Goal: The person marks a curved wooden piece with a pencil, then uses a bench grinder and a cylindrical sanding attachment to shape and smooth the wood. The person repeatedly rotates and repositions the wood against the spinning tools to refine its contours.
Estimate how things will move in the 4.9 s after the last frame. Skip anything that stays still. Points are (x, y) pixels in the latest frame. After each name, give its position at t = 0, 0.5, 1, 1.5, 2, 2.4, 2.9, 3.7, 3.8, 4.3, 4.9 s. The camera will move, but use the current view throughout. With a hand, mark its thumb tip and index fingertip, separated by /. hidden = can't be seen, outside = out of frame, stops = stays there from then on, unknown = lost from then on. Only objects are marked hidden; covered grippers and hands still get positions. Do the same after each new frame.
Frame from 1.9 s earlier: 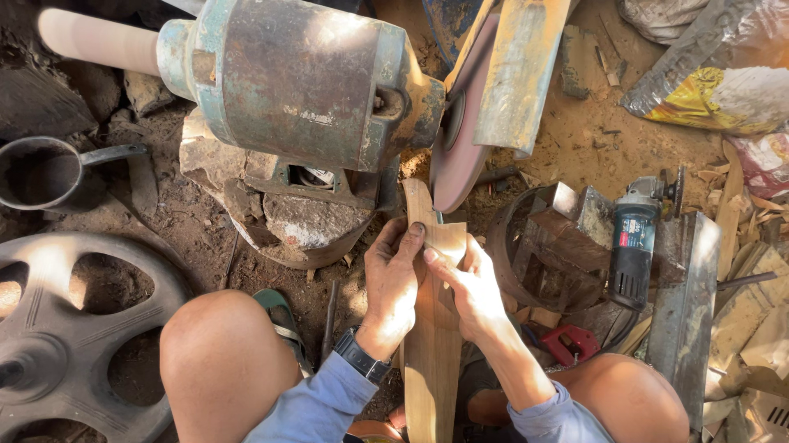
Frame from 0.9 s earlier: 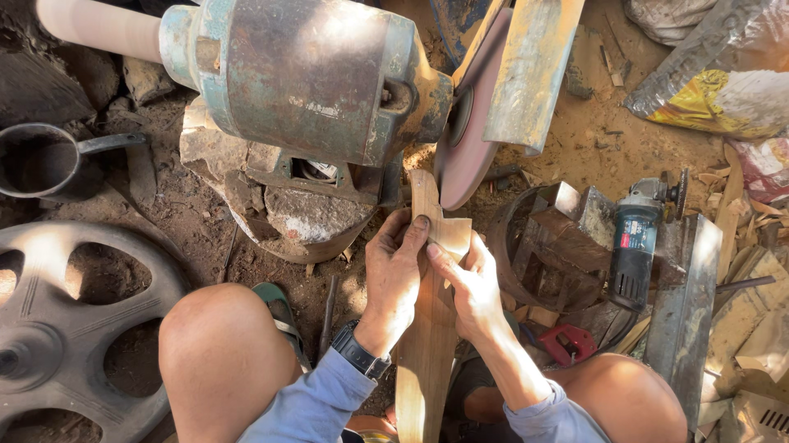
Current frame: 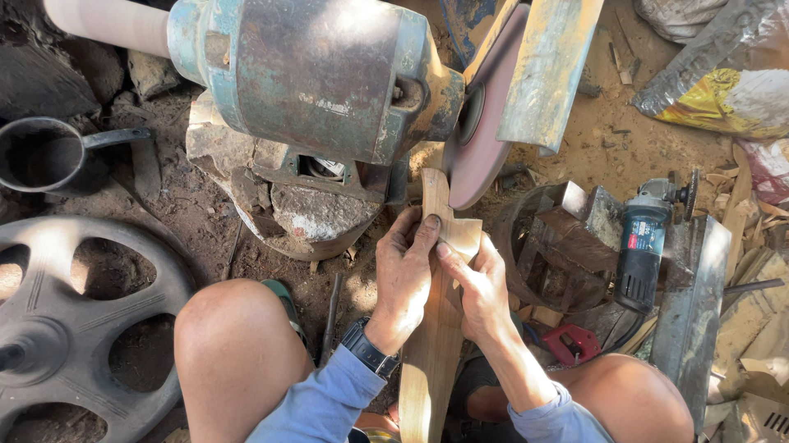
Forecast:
curved carved wooden piece: (436, 316) (436, 316) (436, 314) (431, 320) (427, 324) (425, 328) (415, 330) (423, 319) (423, 319) (425, 321) (420, 328)
left hand: (433, 218)/(438, 208) (433, 219)/(440, 210) (434, 216)/(440, 206) (433, 220)/(437, 211) (431, 225)/(435, 218) (432, 229)/(437, 223) (420, 229)/(429, 227) (431, 216)/(441, 215) (433, 217)/(441, 215) (436, 220)/(441, 214) (436, 227)/(442, 229)
right hand: (445, 247)/(446, 230) (444, 248)/(446, 230) (445, 247)/(445, 232) (442, 252)/(442, 235) (440, 256)/(442, 238) (439, 262)/(442, 241) (428, 264)/(432, 245) (439, 251)/(441, 232) (441, 251)/(443, 231) (444, 255)/(445, 237) (439, 264)/(444, 244)

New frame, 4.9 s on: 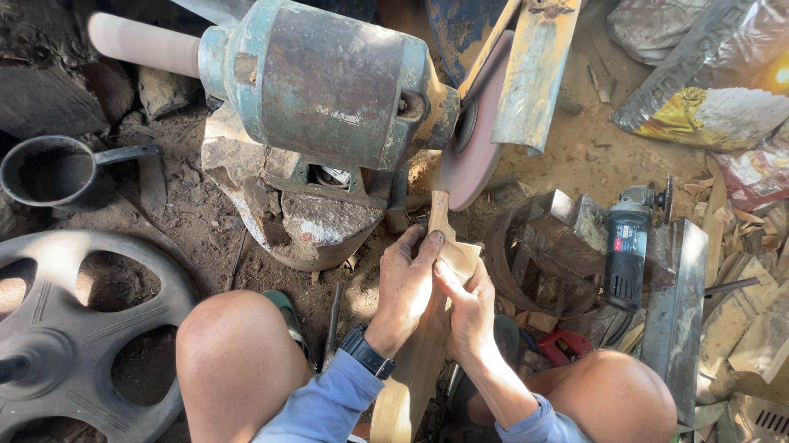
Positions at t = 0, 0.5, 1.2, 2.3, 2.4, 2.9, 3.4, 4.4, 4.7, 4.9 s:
curved carved wooden piece: (427, 329) (420, 326) (429, 315) (431, 310) (431, 311) (433, 311) (432, 311) (432, 315) (429, 319) (427, 319)
left hand: (439, 233)/(444, 235) (429, 229)/(436, 230) (435, 224)/(443, 220) (432, 220)/(442, 216) (433, 220)/(443, 215) (436, 219)/(445, 216) (439, 219)/(446, 215) (438, 226)/(444, 221) (436, 230)/(442, 229) (433, 228)/(437, 228)
right hand: (442, 267)/(446, 249) (434, 261)/(438, 245) (441, 254)/(445, 238) (437, 251)/(442, 234) (438, 253)/(444, 232) (442, 252)/(447, 233) (445, 252)/(449, 234) (443, 258)/(447, 240) (438, 263)/(444, 243) (438, 261)/(440, 243)

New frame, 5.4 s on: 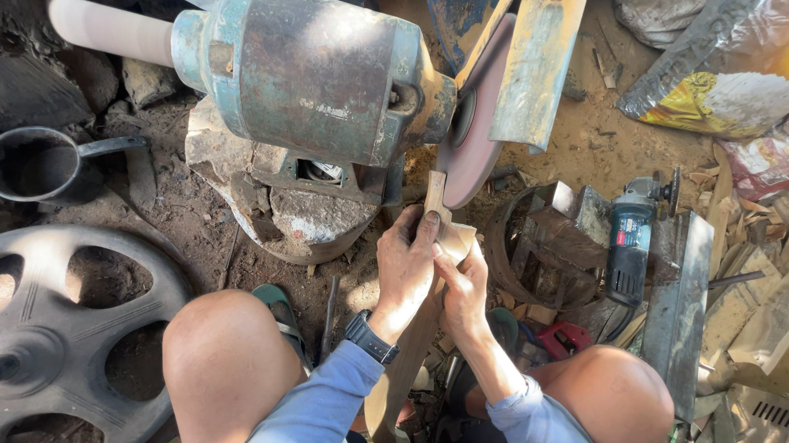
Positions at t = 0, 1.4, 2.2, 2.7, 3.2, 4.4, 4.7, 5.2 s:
curved carved wooden piece: (424, 310) (611, 262) (598, 184) (600, 180) (604, 216) (585, 162) (580, 148) (580, 152)
left hand: (431, 213)/(433, 210) (546, 213)/(546, 208) (510, 174)/(511, 177) (506, 174)/(507, 178) (503, 182)/(505, 188) (491, 176)/(489, 177) stops
right hand: (438, 248)/(441, 230) (574, 260)/(600, 197) (554, 201)/(554, 140) (555, 194)/(550, 136) (544, 223)/(555, 161) (542, 184)/(533, 127) (543, 176)/(526, 123) (540, 177)/(523, 124)

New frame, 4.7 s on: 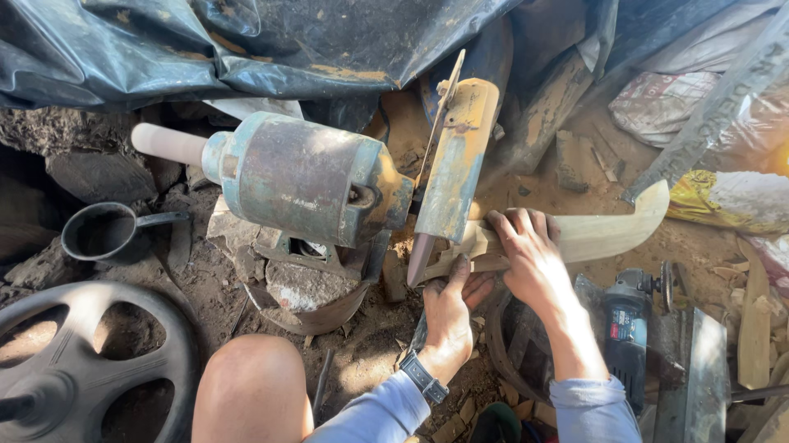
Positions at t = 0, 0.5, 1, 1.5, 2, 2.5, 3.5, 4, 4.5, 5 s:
curved carved wooden piece: (546, 239) (545, 243) (560, 306) (561, 309) (542, 247) (535, 249) (467, 378) (469, 382) (482, 381) (473, 386)
left hand: (462, 260)/(470, 257) (461, 260)/(469, 258) (469, 275)/(479, 276) (469, 277)/(482, 281) (458, 265)/(472, 262) (458, 264)/(473, 263) (455, 327)/(469, 309) (445, 312)/(452, 306) (444, 312)/(449, 296) (475, 352)/(460, 311)
right hand: (516, 262)/(495, 215) (514, 262)/(493, 215) (521, 313)/(517, 254) (517, 318)/(517, 258) (509, 269)/(493, 218) (507, 265)/(490, 220) (472, 379)/(472, 345) (459, 368)/(461, 340) (474, 363)/(474, 337) (488, 357)/(461, 358)

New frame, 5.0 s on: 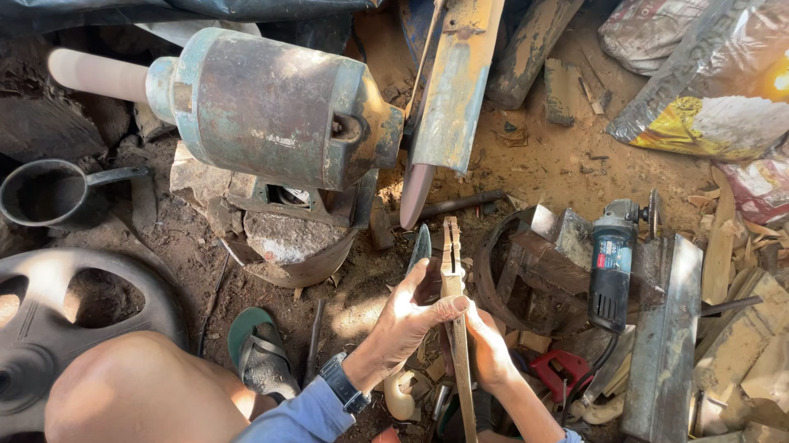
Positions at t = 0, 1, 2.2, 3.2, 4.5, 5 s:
curved carved wooden piece: (459, 335) (437, 332) (431, 346) (461, 374) (513, 329) (511, 327)
left hand: (462, 301)/(444, 262) (421, 252)/(440, 257) (414, 257)/(434, 260) (490, 308)/(488, 301) (472, 358)/(475, 342) (477, 345)/(480, 333)
right hand: (472, 306)/(445, 309) (434, 306)/(426, 304) (429, 308)/(428, 311) (509, 332)/(465, 322) (574, 296)/(528, 278) (562, 293)/(535, 274)

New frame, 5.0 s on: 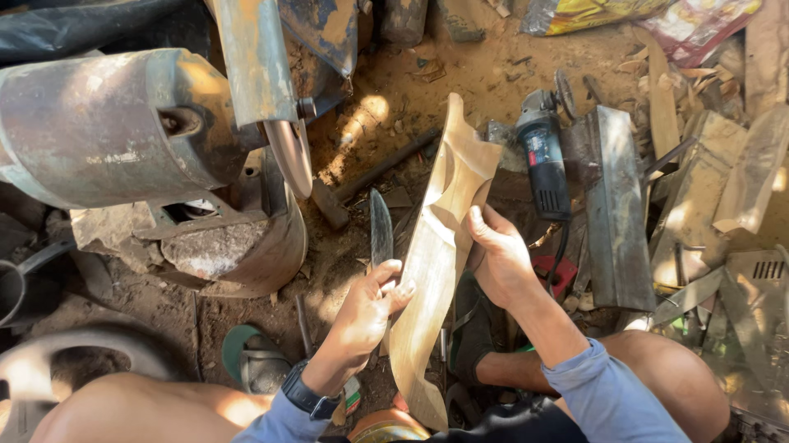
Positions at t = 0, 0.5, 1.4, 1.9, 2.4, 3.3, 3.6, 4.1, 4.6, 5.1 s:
curved carved wooden piece: (436, 256) (426, 252) (420, 262) (427, 256) (285, 324) (296, 357) stops
teal bench grinder with sanding disc and drum: (92, 128) (92, 128) (92, 128) (92, 128) (92, 128) (97, 151) (112, 140) (128, 129) (112, 132) (162, 129)
left hand: (414, 285)/(420, 272) (395, 273)/(399, 262) (395, 269)/(398, 264) (419, 282)/(411, 259) (300, 339)/(298, 333) (102, 185)/(97, 192) (141, 197)/(135, 215) (157, 228)/(125, 235) (129, 241)/(128, 242) (125, 233)/(134, 227)
right hand: (477, 206)/(454, 198) (460, 219)/(442, 199) (466, 219)/(440, 210) (468, 233)/(460, 208) (328, 308)/(321, 276) (271, 190)/(302, 180) (275, 191)/(297, 177) (298, 156)/(296, 138) (295, 148)/(313, 137) (316, 151)/(322, 148)

